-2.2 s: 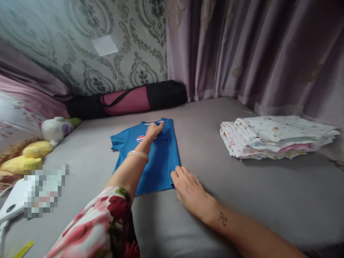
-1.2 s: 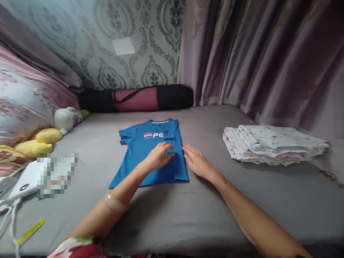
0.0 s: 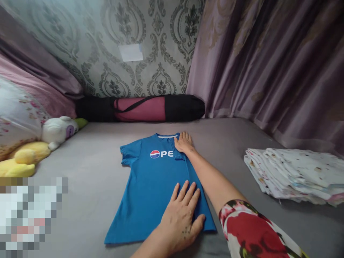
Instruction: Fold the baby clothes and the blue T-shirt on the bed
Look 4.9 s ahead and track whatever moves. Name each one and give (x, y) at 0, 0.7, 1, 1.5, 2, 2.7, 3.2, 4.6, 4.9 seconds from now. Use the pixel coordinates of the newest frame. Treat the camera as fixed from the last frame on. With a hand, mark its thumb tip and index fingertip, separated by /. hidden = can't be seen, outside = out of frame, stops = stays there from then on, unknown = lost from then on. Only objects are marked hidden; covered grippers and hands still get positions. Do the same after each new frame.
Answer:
left hand: (205, 220)/(203, 190) (198, 209)/(194, 186) (186, 198)/(186, 183) (178, 190)/(179, 181) (176, 189)/(178, 183) (175, 190)/(180, 186) (176, 191)/(180, 185) stops
right hand: (176, 138)/(182, 133) (180, 136)/(181, 131) (173, 146)/(175, 138) (180, 141)/(184, 135) (182, 157)/(185, 148) (186, 204)/(184, 192) (170, 144)/(173, 141) unknown

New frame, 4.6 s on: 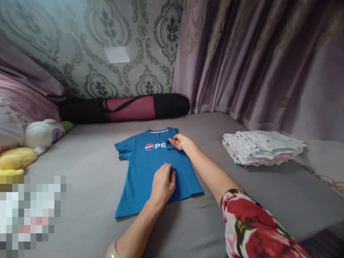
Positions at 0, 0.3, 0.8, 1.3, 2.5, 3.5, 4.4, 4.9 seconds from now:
blue Pepsi T-shirt: hidden (157, 167) (156, 166) (156, 166) (161, 166) (159, 164) (166, 165) (166, 165)
left hand: (173, 172)/(175, 167) (173, 172)/(174, 166) (172, 173)/(174, 166) (169, 168)/(171, 163) (132, 168)/(129, 173) (134, 175)/(124, 185) (151, 185)/(146, 191) (145, 191)/(145, 191)

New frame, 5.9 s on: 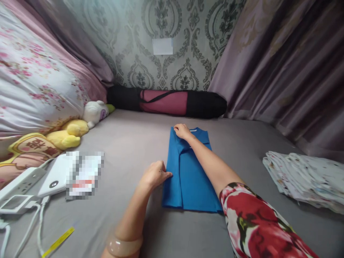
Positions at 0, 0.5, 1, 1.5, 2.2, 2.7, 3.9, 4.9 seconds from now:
left hand: (171, 174)/(166, 174) (165, 180)/(162, 182) (174, 170)/(175, 168) (177, 188)/(175, 172) (176, 184)/(174, 173) (176, 172)/(174, 170) (173, 134)/(176, 133) (170, 134)/(175, 131)
right hand: (175, 129)/(173, 130) (170, 128)/(171, 127) (172, 129)/(171, 126) (164, 131)/(166, 127) (179, 130)/(177, 128) (186, 134)/(187, 130) (189, 133)/(190, 134) (179, 142)/(172, 141)

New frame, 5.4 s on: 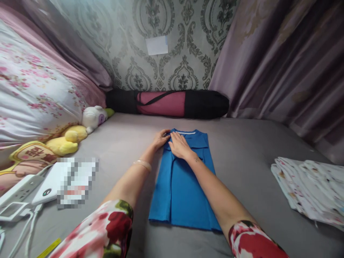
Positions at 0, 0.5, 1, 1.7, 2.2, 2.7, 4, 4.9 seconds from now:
left hand: (170, 136)/(172, 132) (162, 139)/(164, 135) (175, 192)/(172, 172) (175, 201)/(173, 181) (142, 166)/(147, 167) (156, 180)/(160, 172) (162, 229)/(167, 220) (149, 214)/(164, 209)
right hand: (171, 142)/(171, 135) (168, 146)/(171, 137) (162, 143)/(167, 136) (161, 154)/(166, 144) (147, 191)/(155, 172) (174, 199)/(178, 176) (211, 236)/(203, 224) (223, 228)/(208, 218)

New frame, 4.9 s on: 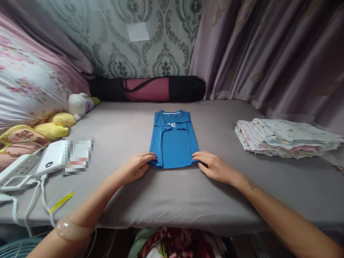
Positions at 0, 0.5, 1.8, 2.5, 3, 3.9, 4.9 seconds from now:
blue Pepsi T-shirt: (173, 138) (173, 131) stops
left hand: (147, 164)/(158, 161) (155, 140)/(154, 144) (155, 141)/(151, 136) (171, 147)/(167, 137) (155, 142)/(156, 133) (144, 137)/(149, 132) (164, 139)/(163, 130)
right hand: (200, 162)/(190, 161) (195, 140)/(191, 138) (193, 141)/(193, 138) (182, 150)/(175, 143) (180, 151)/(171, 142) (165, 151)/(157, 145) (176, 137)/(177, 127)

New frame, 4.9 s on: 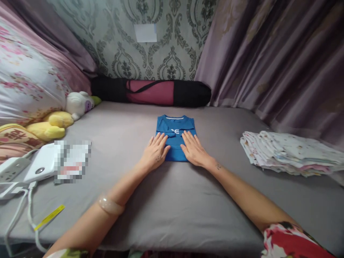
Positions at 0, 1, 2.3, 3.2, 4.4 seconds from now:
blue Pepsi T-shirt: (176, 138) (176, 138) (176, 138) (177, 136) (177, 147)
left hand: (168, 147)/(167, 138) (176, 159)/(174, 146) (169, 162)/(170, 152) (153, 154)/(165, 148) (158, 136)/(159, 137)
right hand: (180, 146)/(181, 135) (178, 154)/(176, 143) (189, 164)/(187, 148) (206, 155)/(191, 146) (196, 137)/(196, 140)

